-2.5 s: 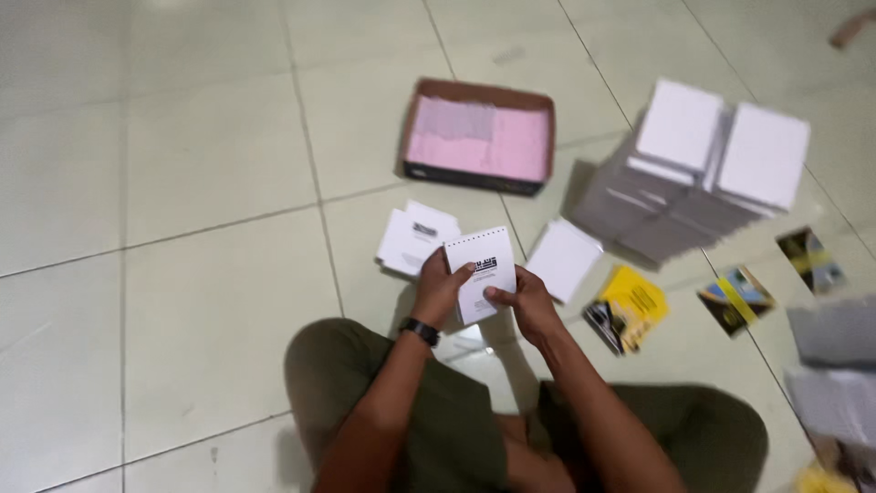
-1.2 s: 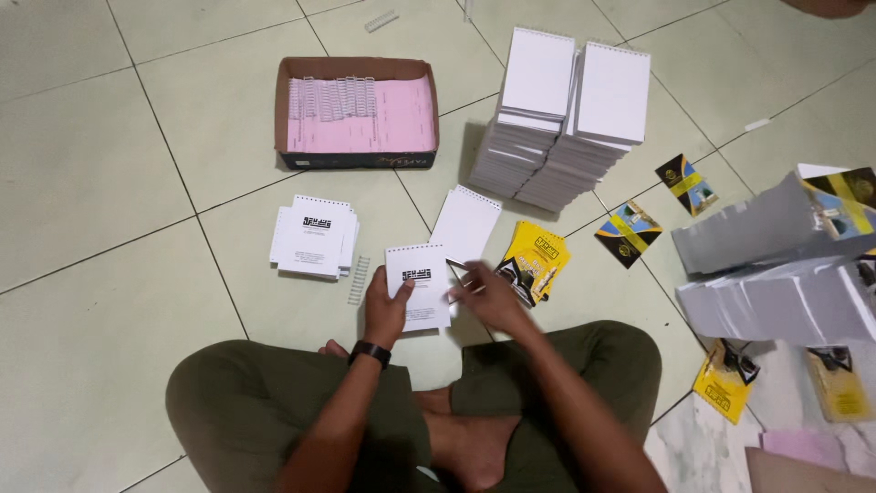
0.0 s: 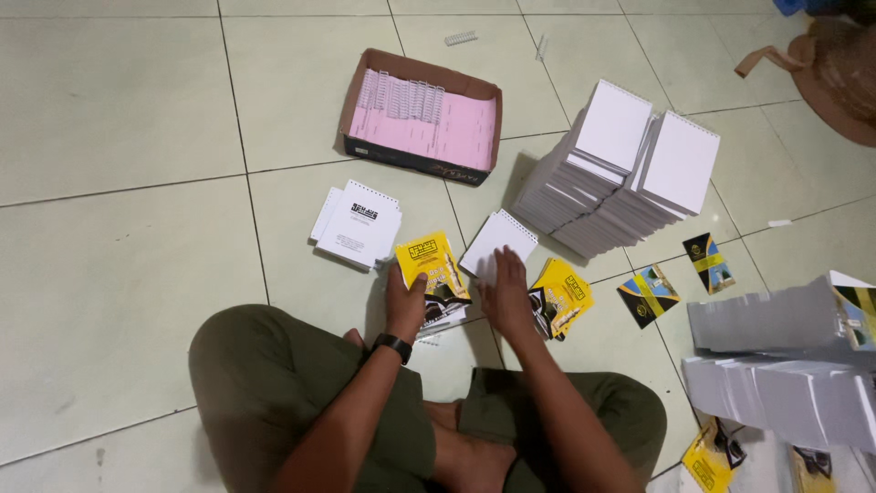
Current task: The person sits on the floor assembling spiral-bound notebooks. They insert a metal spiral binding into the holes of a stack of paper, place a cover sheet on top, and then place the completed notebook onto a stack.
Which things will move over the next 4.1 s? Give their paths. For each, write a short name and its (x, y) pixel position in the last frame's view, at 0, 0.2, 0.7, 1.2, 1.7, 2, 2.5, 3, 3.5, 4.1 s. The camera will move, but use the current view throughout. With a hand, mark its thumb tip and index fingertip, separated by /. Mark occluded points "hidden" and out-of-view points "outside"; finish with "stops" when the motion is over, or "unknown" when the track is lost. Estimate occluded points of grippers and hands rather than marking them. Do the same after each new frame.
punched paper stack with printed title page: (438, 304) (437, 296) (437, 301) (439, 301) (436, 278) (454, 274) (450, 283) (450, 283) (456, 276) (415, 270)
white-backed cover sheet: (497, 248) (497, 248) (501, 248) (507, 249) (436, 275) (454, 275) (450, 288) (449, 289) (455, 277) (415, 270)
left hand: (425, 276)/(416, 267) (423, 271)/(413, 260) (424, 270)/(414, 260) (430, 274)/(421, 268) (432, 275)/(422, 267) (441, 279)/(432, 259) (437, 290)/(432, 271) (436, 291)/(432, 275) (444, 275)/(430, 247) (408, 258)/(403, 240)
right hand: (484, 285)/(496, 251) (490, 281)/(490, 256) (504, 280)/(495, 273) (504, 267)/(499, 272) (440, 319)/(439, 289) (463, 288)/(479, 260) (458, 298)/(460, 294) (459, 300)/(485, 267) (459, 294)/(479, 270) (477, 308)/(474, 302)

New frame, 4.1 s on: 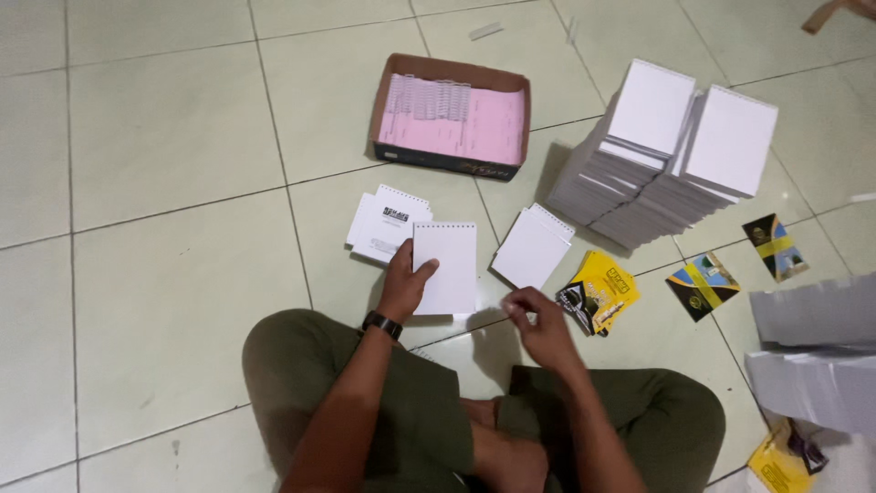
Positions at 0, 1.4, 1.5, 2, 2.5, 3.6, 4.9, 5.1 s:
punched paper stack with printed title page: (443, 270) (477, 337) (478, 340) (477, 352) (478, 354) (483, 352) (469, 335) (472, 335)
white-backed cover sheet: (443, 270) (477, 337) (479, 340) (477, 352) (479, 354) (484, 352) (469, 335) (472, 335)
metal spiral binding: hidden (516, 300) (517, 303) (522, 326) (524, 333) (527, 314) (508, 296) (509, 292)
left hand: (436, 259)/(431, 241) (485, 328)/(495, 307) (483, 330)/(496, 307) (481, 342)/(497, 314) (485, 346)/(496, 314) (490, 341)/(505, 312) (478, 326)/(491, 298) (479, 324)/(494, 296)

